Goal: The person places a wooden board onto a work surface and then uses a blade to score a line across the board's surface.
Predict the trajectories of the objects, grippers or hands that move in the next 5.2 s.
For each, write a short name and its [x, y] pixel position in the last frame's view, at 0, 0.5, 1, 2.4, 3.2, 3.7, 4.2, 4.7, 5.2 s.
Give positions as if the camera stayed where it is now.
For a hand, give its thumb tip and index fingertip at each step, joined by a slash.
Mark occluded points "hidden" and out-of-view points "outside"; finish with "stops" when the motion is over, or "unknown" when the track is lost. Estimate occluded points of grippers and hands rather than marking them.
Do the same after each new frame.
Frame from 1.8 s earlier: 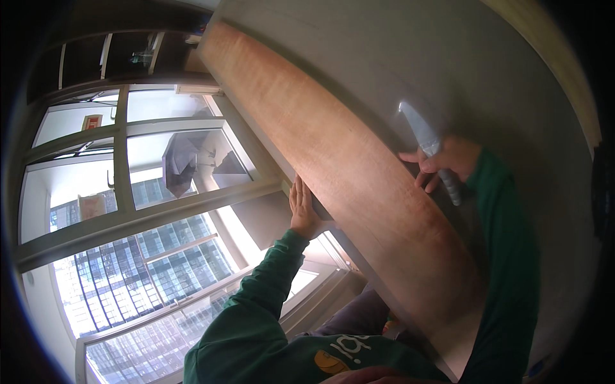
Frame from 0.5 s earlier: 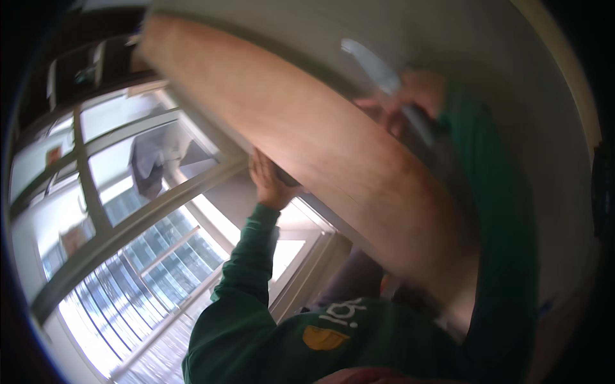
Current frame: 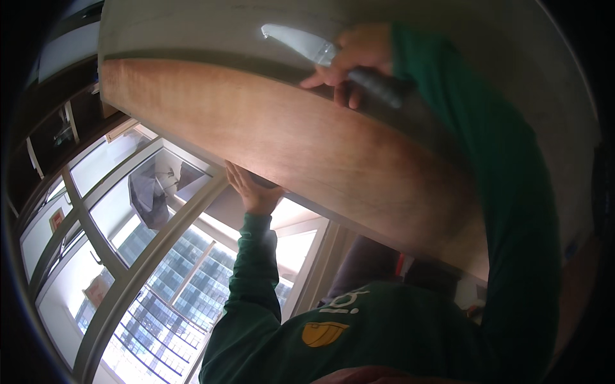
long reddish plywood board: [298, 142] [305, 142] [327, 150] [411, 189] [460, 216] [465, 219] [462, 219] [441, 210] [389, 178]
hooked scoring knife: [332, 60] [334, 47] [331, 53] [558, 152] [504, 293] [508, 289] [507, 292] [504, 290] [504, 285]
left hand: [286, 181]/[235, 154] [288, 181]/[235, 155] [291, 181]/[234, 157] [274, 188]/[225, 162] [382, 129]/[377, 103] [376, 127]/[369, 101] [378, 126]/[371, 105] [382, 130]/[378, 109] [390, 130]/[397, 112]
right hand: [331, 80]/[332, 81] [317, 65]/[325, 74] [321, 76]/[324, 83] [560, 113]/[544, 115] [512, 285]/[510, 281] [513, 280]/[512, 279] [513, 281]/[511, 280] [509, 281]/[508, 280] [511, 274]/[509, 272]

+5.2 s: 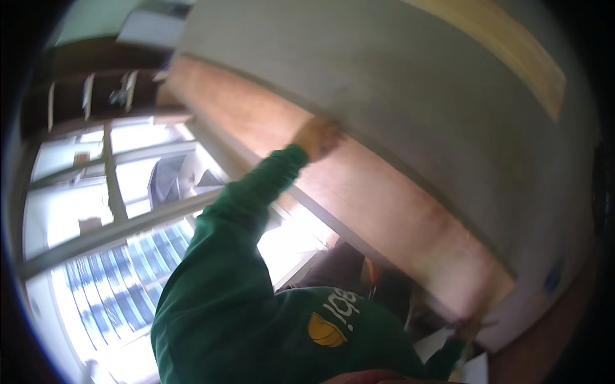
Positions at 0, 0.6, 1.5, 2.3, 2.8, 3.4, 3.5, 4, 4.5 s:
long reddish plywood board: [341, 187] [264, 111] [264, 111] [264, 111] [258, 124] [255, 132] [257, 130] [262, 130] [258, 140]
hooked scoring knife: [471, 325] [507, 264] [302, 161] [244, 57] [240, 60] [238, 59] [237, 57] [231, 57] [190, 51]
left hand: [333, 144]/[337, 134] [292, 254]/[291, 252] [235, 211]/[236, 211] [179, 87]/[177, 85] [179, 89]/[174, 88] [178, 90]/[174, 89] stops
right hand: [479, 314]/[478, 313] [524, 259]/[518, 251] [298, 147]/[302, 150] [237, 49]/[253, 44] [236, 57]/[248, 48] [233, 59]/[245, 48] [232, 58]/[244, 48] [226, 51]/[239, 48] [189, 49]/[192, 52]

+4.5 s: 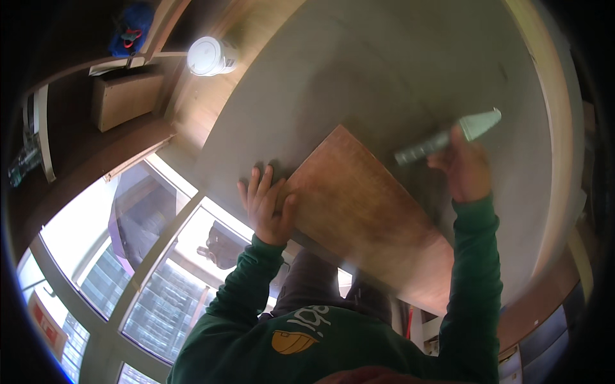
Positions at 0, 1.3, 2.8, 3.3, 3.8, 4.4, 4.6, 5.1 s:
long reddish plywood board: [394, 245] [384, 240] [429, 265] stops
hooked scoring knife: [452, 135] [435, 126] [442, 193] [411, 310] [441, 316] [456, 304] stops
left hand: [289, 195]/[279, 181] [281, 195]/[279, 185] [261, 186]/[255, 171] [358, 223]/[356, 202] [455, 297]/[464, 291] [452, 294]/[464, 285] stops
right hand: [458, 128]/[448, 133] [445, 115]/[430, 121] [437, 199]/[427, 200] [409, 311]/[403, 307] [440, 315]/[435, 316] [453, 301]/[452, 303] stops

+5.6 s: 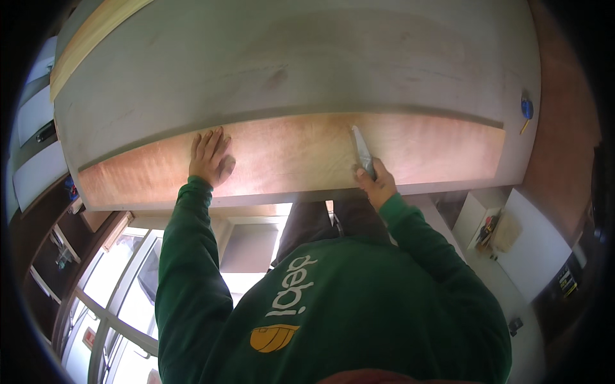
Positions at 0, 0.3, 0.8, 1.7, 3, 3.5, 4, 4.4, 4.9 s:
hooked scoring knife: [366, 161] [372, 149] [332, 118] [203, 125] [239, 105] [258, 112] [398, 108] [328, 96] [339, 98]
left hand: [231, 161]/[229, 139] [244, 151]/[224, 133] [279, 128]/[244, 142] [282, 129]/[247, 139] [277, 127]/[245, 138] [279, 124]/[246, 135] unknown
right hand: [359, 170]/[362, 159] [365, 160]/[367, 154] [344, 123]/[335, 115] [207, 126]/[213, 125] [242, 108]/[243, 107] [268, 113]/[275, 115] [408, 107]/[396, 103] [337, 96]/[327, 94] [350, 99]/[347, 101]

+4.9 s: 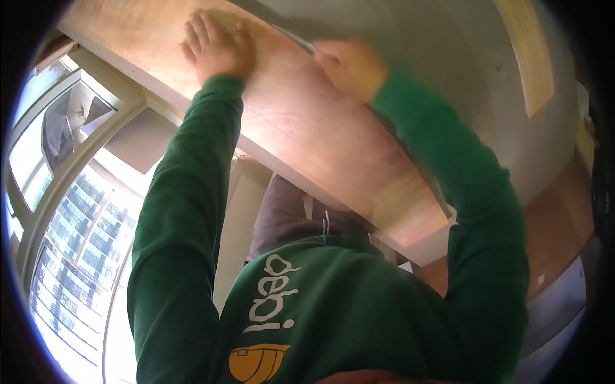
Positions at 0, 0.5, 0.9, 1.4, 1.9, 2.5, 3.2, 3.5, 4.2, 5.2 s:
hooked scoring knife: [309, 47] [404, 139] [359, 61] [341, 58] [425, 164] [345, 61] [434, 179] [411, 139] [417, 153] [317, 41]
right hand: [319, 55]/[315, 57] [411, 147]/[405, 135] [370, 72]/[358, 56] [347, 71]/[352, 74] [428, 178]/[432, 177] [355, 65]/[357, 73] [440, 186]/[441, 187] [422, 149]/[419, 156] [421, 162]/[424, 162] [330, 49]/[324, 36]

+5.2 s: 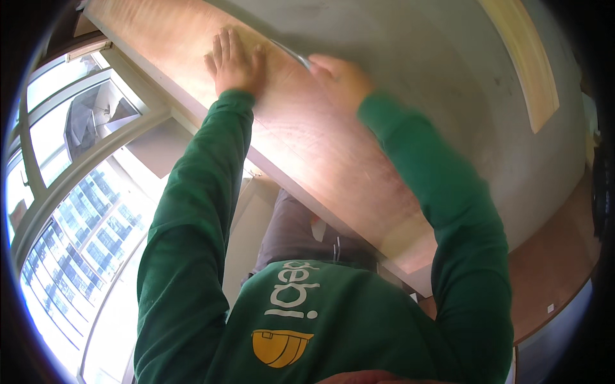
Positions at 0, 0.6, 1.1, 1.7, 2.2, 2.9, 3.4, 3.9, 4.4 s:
hooked scoring knife: [305, 62] [409, 176] [430, 203] [370, 131] [423, 206] [339, 101] [397, 165] [403, 159] [375, 137]
right hand: [313, 69]/[313, 59] [414, 185]/[411, 171] [433, 212]/[428, 198] [377, 145]/[369, 136] [427, 217]/[425, 204] [348, 109]/[342, 98] [403, 180]/[401, 169] [410, 173]/[406, 156] [380, 151]/[375, 142]

